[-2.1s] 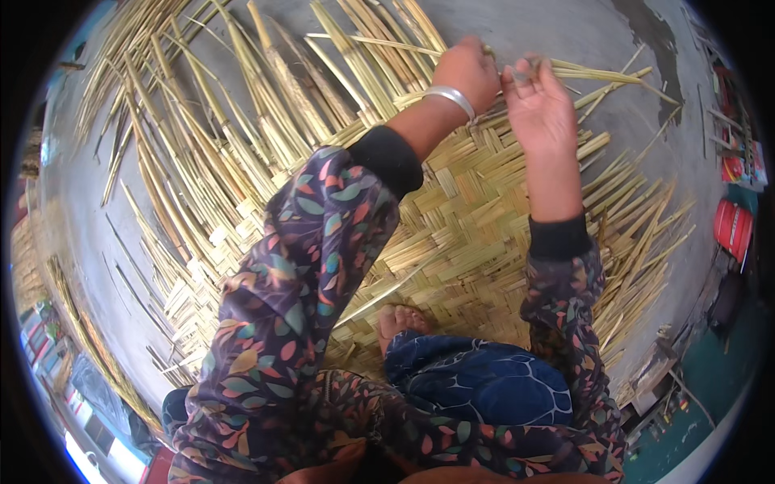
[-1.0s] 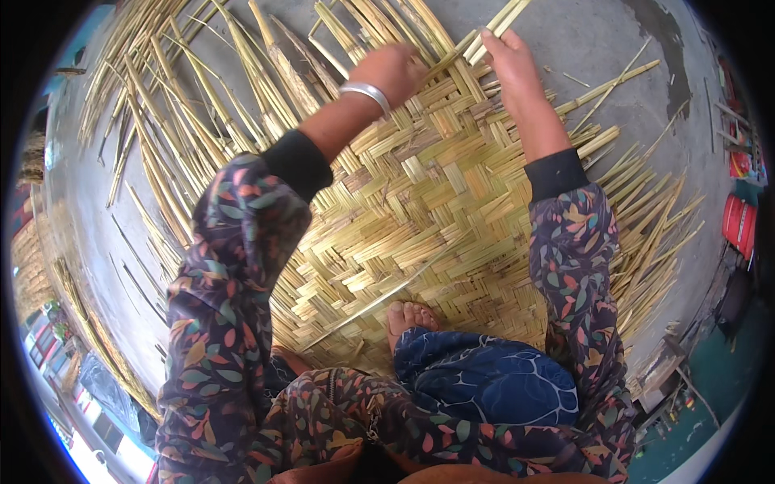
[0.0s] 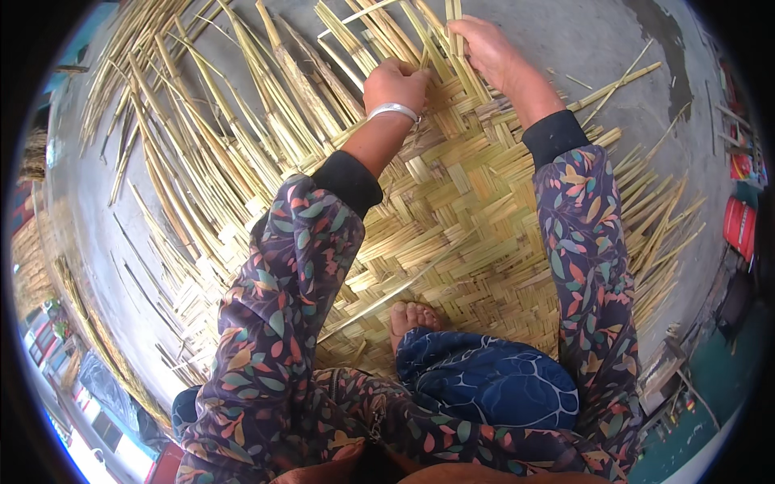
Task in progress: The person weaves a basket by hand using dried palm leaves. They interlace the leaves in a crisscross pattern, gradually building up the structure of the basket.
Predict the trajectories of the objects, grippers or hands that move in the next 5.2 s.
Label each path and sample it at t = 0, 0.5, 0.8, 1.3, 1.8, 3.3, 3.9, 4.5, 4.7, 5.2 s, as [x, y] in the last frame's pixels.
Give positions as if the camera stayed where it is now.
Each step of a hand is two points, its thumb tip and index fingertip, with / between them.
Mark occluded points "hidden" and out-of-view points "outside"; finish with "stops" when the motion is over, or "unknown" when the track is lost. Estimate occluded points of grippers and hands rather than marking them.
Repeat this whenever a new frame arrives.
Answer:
short flat palm leaf strip: [454, 15] [452, 19] [451, 26] [462, 33] [490, 29] hidden hidden [512, 13] [524, 28] [401, 124]
left hand: [425, 71]/[416, 78] [433, 115]/[415, 82] [449, 124]/[424, 88] [448, 117]/[423, 81] [421, 74]/[419, 69] [428, 79]/[426, 75] [434, 109]/[428, 82] [456, 131]/[440, 95] [463, 159]/[451, 121] [401, 199]/[403, 195]
right hand: [451, 25]/[443, 32] [450, 31]/[446, 40] [451, 42]/[460, 44] [459, 42]/[457, 44] [490, 34]/[478, 37] [458, 72]/[458, 65] [469, 67]/[470, 55] [514, 35]/[506, 38] [520, 59]/[503, 58] [394, 217]/[385, 222]

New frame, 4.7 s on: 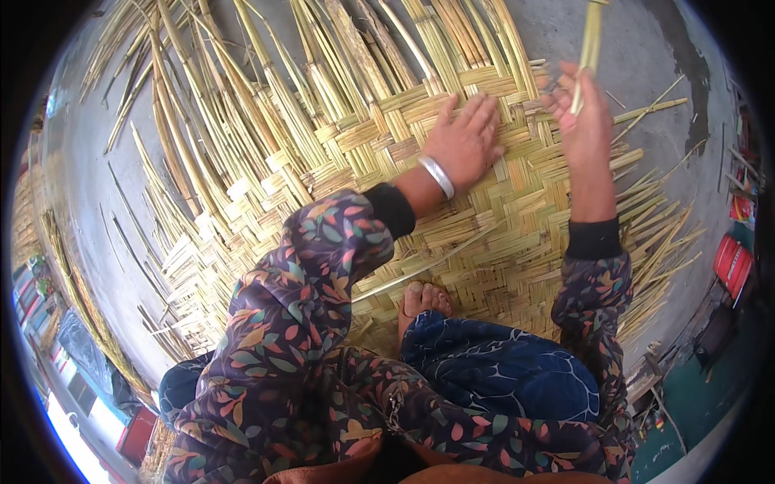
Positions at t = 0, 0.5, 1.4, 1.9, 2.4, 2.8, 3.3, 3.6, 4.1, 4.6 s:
short flat palm leaf strip: [591, 42] [459, 101] [322, 183] [293, 206] [290, 208] [301, 210] [321, 221] [348, 230] stops
left hand: [503, 149]/[496, 110] [447, 176]/[445, 172] [363, 213]/[362, 206] [286, 190]/[287, 190] [285, 191]/[291, 188] [300, 195]/[303, 197] [316, 203]/[319, 215] [336, 184]/[310, 174] [372, 152]/[331, 120] [357, 155]/[329, 123]
right hand: [581, 69]/[562, 63] [431, 194]/[418, 197] [382, 246]/[394, 252] [390, 244]/[408, 241] [380, 247]/[396, 237] [380, 232]/[391, 232] [385, 208]/[394, 196] [404, 160]/[392, 142] [407, 153]/[391, 144] [396, 178]/[385, 159]

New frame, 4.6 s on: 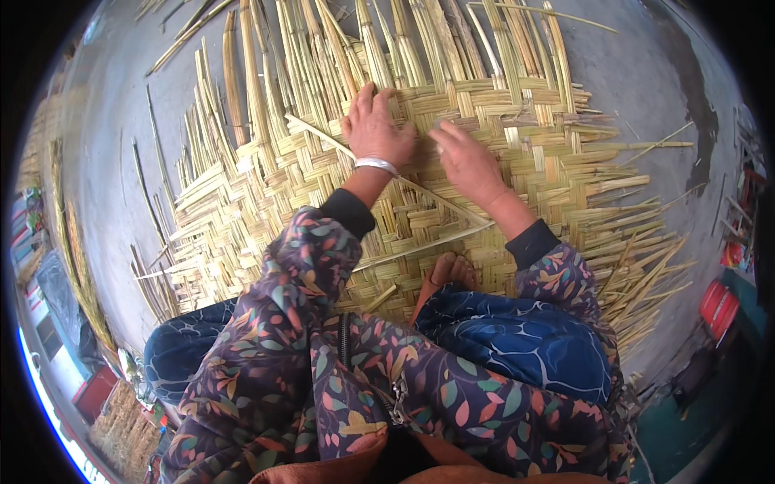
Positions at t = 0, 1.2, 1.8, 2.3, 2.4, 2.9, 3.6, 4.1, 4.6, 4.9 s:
left hand: [408, 124]/[390, 91] [435, 54]/[420, 56] [427, 73]/[415, 72] [440, 75]/[425, 76] [437, 75]/[421, 78] [439, 74]/[419, 77] [440, 76]/[417, 69] [438, 72]/[428, 71] [436, 67]/[425, 68] [408, 82]/[399, 66]
right hand: [443, 150]/[436, 132] [438, 170]/[430, 151] [439, 170]/[433, 152] [446, 170]/[439, 150] [447, 166]/[444, 146] [445, 168]/[442, 149] [442, 170]/[439, 151] [446, 167]/[444, 144] stops

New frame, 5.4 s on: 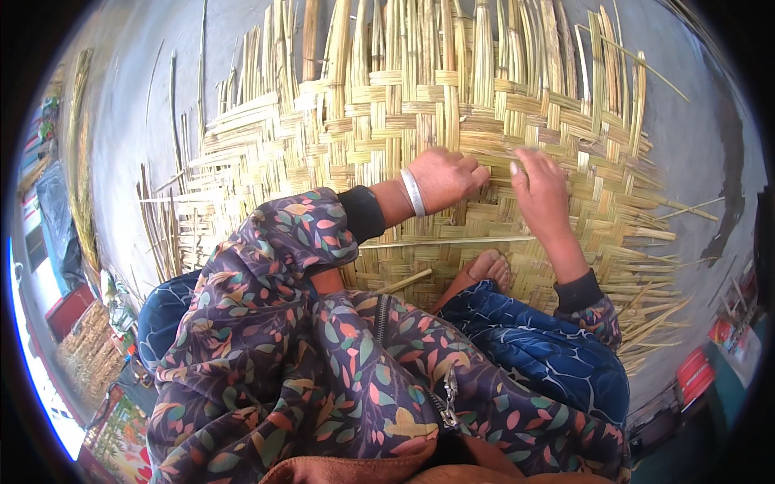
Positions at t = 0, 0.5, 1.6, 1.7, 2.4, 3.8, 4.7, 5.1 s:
short flat palm leaf strip: [466, 181] [438, 186] stops
left hand: [464, 184]/[469, 178] [438, 152]/[426, 115] [444, 166]/[437, 127] [444, 166]/[437, 127] [445, 175]/[442, 134] [444, 174]/[441, 138] [445, 171]/[443, 134] [436, 147]/[437, 116]
right hand: [514, 170]/[518, 150] [455, 110]/[463, 91] [452, 110]/[462, 87] [453, 109]/[462, 87] outside outside [457, 32]/[462, 23] [467, 223]/[465, 209]

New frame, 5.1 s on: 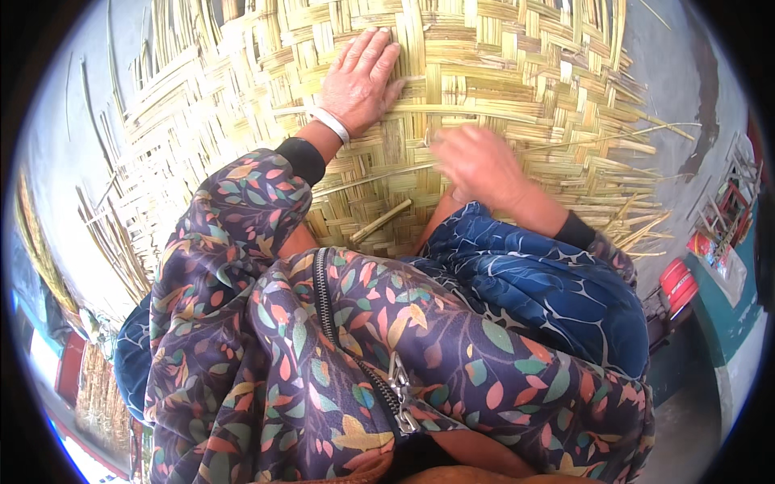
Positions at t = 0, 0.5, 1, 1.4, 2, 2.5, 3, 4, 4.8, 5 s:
thin narrow palm leaf strip: [394, 173] [398, 116] [400, 86] [403, 97] [388, 111] [379, 128] stops
long wide palm leaf strip: hidden hidden hidden hidden hidden hidden [137, 259] [136, 274] [129, 191] [180, 178]
left hand: [400, 78]/[397, 43] [407, 147]/[412, 120] [361, 101]/[366, 93] [366, 105]/[370, 94] [362, 113]/[353, 116] [183, 207]/[181, 203] [156, 247]/[148, 250] [146, 261]/[142, 258] [164, 172]/[146, 149] [158, 217]/[152, 211]
right hand: [445, 157]/[441, 143] [442, 142]/[434, 134] [453, 98]/[449, 83] [444, 128]/[434, 115] [425, 101]/[404, 98] [453, 142]/[448, 157] outside [404, 42]/[408, 39] unknown

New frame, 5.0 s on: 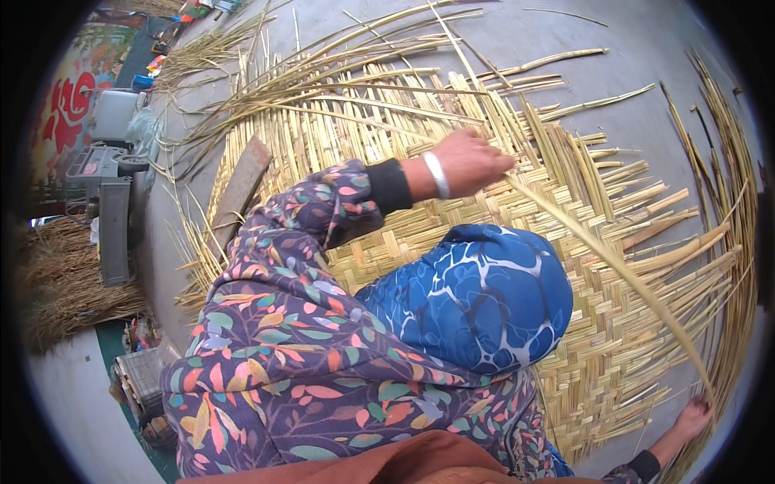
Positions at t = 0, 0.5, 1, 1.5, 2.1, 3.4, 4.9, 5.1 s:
long wide palm leaf strip: [509, 178] [565, 258] [658, 302] [620, 306] [615, 358] [602, 334] [695, 313] [696, 316]
left hand: [497, 180]/[503, 171] [502, 194]/[513, 188] outside [645, 279]/[652, 273] [610, 343]/[612, 338] [595, 323]/[591, 314] [698, 307]/[695, 302] [696, 308]/[693, 308]
right hand: [711, 401]/[710, 390] [656, 445]/[658, 438] [593, 426]/[592, 421] [611, 409]/[612, 405] [616, 401]/[615, 394] [618, 397]/[619, 393] [716, 328]/[719, 325] [716, 328]/[718, 324]

